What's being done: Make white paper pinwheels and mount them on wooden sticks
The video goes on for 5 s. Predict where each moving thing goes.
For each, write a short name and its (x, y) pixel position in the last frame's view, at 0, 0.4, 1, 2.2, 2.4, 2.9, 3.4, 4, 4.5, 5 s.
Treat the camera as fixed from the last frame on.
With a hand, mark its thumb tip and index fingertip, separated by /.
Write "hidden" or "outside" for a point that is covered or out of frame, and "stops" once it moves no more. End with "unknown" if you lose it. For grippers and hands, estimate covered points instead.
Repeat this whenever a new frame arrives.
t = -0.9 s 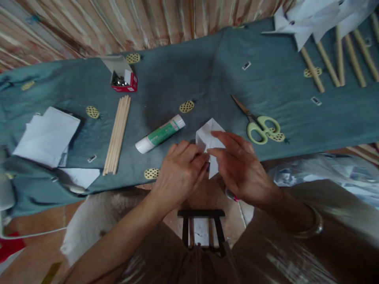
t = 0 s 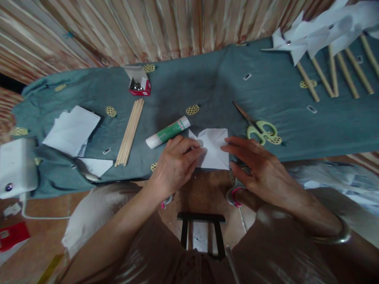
left hand: (201, 157)/(206, 152) (209, 167)/(211, 164) (206, 170)/(208, 168) (208, 170)/(210, 166) (209, 170)/(210, 166) (208, 170)/(211, 167) (209, 171)/(210, 167) (209, 169)/(212, 164) (195, 153)/(200, 150) (213, 165)/(214, 160)
right hand: (231, 164)/(219, 151) (226, 172)/(216, 153) (220, 161)/(217, 164) (214, 154)/(213, 154) (213, 154)/(213, 154) (214, 154)/(207, 151) (215, 162)/(200, 155) (229, 149)/(213, 140) (228, 142)/(222, 128) (230, 142)/(223, 137)

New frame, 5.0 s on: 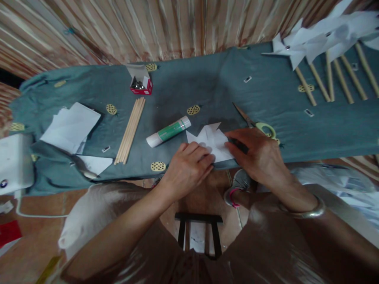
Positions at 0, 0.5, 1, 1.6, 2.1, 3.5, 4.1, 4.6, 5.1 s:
left hand: (213, 165)/(213, 160) (212, 164)/(212, 160) (211, 165)/(213, 160) (212, 165)/(213, 160) (213, 165)/(215, 160) (210, 166)/(211, 161) (206, 166)/(208, 161) (207, 166)/(208, 162) (203, 165)/(202, 166)
right hand: (230, 143)/(223, 137) (224, 142)/(215, 141) (222, 143)/(215, 143) (221, 144)/(213, 144) (221, 145)/(212, 145) (220, 151)/(206, 150) (224, 151)/(210, 144) (236, 144)/(223, 138) (237, 157)/(224, 149)

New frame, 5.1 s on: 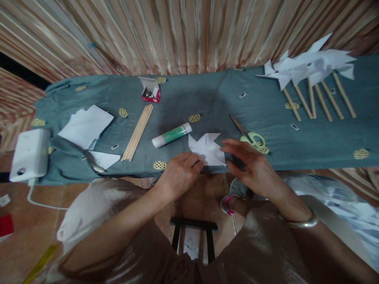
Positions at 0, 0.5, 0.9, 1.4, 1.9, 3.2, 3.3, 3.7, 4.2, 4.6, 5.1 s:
left hand: (200, 166)/(200, 167) (200, 169)/(200, 170) (201, 171)/(202, 169) (205, 175)/(212, 169) (206, 174)/(213, 170) (207, 172)/(212, 169) (207, 172)/(212, 168) (206, 173)/(211, 166) (206, 172)/(209, 168) stops
right hand: (230, 161)/(220, 152) (222, 170)/(218, 169) (217, 165)/(218, 165) (214, 161)/(214, 163) (213, 160)/(216, 156) (215, 159)/(214, 165) (214, 160)/(213, 164) (214, 160)/(215, 165) (216, 159)/(205, 156) (214, 163)/(198, 157) (220, 161)/(204, 153)

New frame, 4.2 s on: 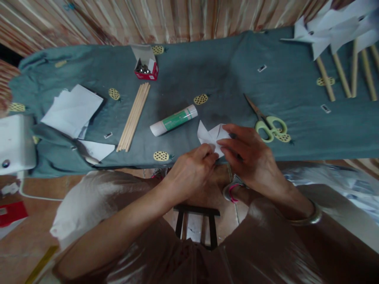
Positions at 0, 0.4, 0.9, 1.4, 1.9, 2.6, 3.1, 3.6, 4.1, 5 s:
white paper pinwheel: (214, 140) (214, 140) (215, 141) (214, 140) (217, 142) (223, 134) (237, 121) (224, 140) (218, 122) (222, 139)
left hand: (214, 164)/(216, 159) (213, 164)/(216, 159) (213, 164)/(215, 160) (213, 163)/(216, 160) (210, 165)/(218, 159) (201, 157)/(176, 125) (239, 143)/(223, 111) (222, 154)/(206, 106) (233, 134)/(229, 129) (237, 142)/(223, 136)
right hand: (227, 148)/(213, 145) (224, 153)/(205, 147) (231, 151)/(212, 142) (229, 150)/(213, 143) (223, 143)/(226, 120) (232, 139)/(254, 97) (255, 133)/(288, 78) (244, 129)/(250, 105) (240, 117)/(243, 101) (224, 142)/(237, 107)

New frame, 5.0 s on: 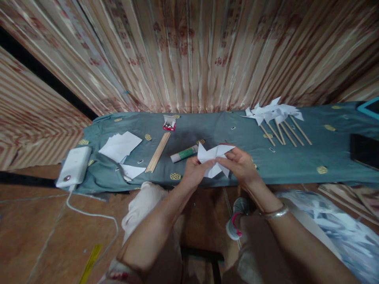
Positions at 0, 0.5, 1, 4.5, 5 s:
white paper pinwheel: (214, 160) (216, 159) (214, 156) (162, 131) (161, 131)
left hand: (220, 160)/(215, 160) (220, 161)/(215, 161) (216, 157)/(212, 157) (164, 131)/(165, 132) (164, 131)/(164, 132)
right hand: (215, 160)/(220, 147) (217, 157)/(220, 147) (217, 151)/(218, 146) unknown

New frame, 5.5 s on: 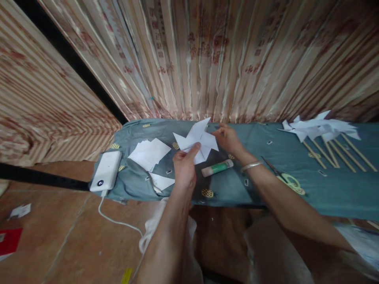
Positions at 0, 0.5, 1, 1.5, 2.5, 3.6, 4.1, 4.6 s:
white paper pinwheel: (198, 143) (218, 149) (236, 155) (240, 156) (249, 160) (265, 172) stops
metal thumbtack: hidden (247, 175) (249, 177) (243, 179) (248, 181) (272, 175) (267, 177) (269, 177)
left hand: (204, 142)/(200, 143) (226, 151)/(220, 150) (243, 156)/(236, 155) (247, 158)/(240, 156) (258, 161)/(248, 160) (270, 176)/(261, 174) stops
right hand: (213, 132)/(215, 140) (250, 171)/(250, 175) (251, 177)/(248, 175) (245, 178)/(243, 179) (250, 182)/(248, 184) (279, 177)/(274, 176) (271, 178)/(271, 179) (270, 179)/(271, 179)

